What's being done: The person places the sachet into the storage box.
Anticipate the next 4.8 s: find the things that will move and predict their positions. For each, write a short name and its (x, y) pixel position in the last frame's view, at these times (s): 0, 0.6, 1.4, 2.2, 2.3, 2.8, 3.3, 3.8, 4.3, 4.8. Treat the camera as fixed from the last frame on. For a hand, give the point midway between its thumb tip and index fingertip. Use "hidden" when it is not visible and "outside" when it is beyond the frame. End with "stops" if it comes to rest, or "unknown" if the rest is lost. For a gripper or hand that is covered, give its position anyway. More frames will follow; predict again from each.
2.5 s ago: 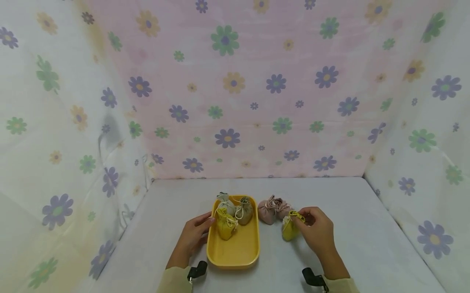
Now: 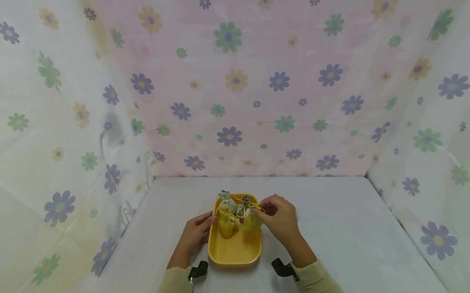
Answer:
yellow drawstring sachet: (251, 221) (246, 224) (246, 228) stops
right hand: (250, 209) (244, 213) (243, 217) (244, 218) (245, 216) (255, 205) (263, 201) stops

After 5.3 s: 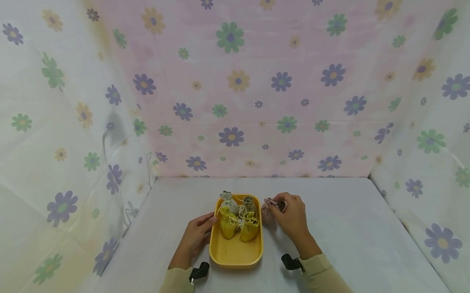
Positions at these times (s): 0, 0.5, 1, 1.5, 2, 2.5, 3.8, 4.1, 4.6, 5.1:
pink drawstring sachet: (269, 212) (269, 213) (269, 213) (267, 213) (257, 217) (246, 225) (230, 246) (229, 247) stops
right hand: (267, 203) (267, 203) (269, 202) (267, 201) (257, 204) (245, 212) (224, 234) (223, 237) (221, 236) (226, 230)

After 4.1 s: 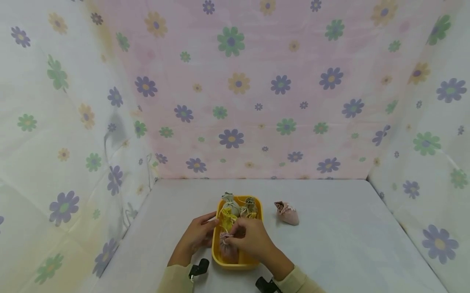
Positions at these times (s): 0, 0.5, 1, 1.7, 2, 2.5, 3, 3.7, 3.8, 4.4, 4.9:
pink drawstring sachet: (288, 214) (288, 214) (288, 214) (288, 214) (288, 214) (288, 214) (284, 210) (283, 211) (284, 211) (286, 213) (281, 221)
right hand: (223, 237) (221, 237) (226, 230) (250, 210) (262, 205) (272, 205) (276, 206) stops

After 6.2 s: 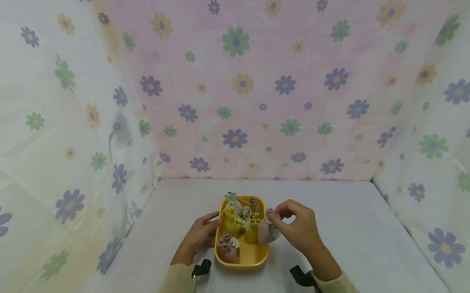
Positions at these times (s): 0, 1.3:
pink drawstring sachet: (268, 229) (252, 247)
right hand: (266, 215) (248, 235)

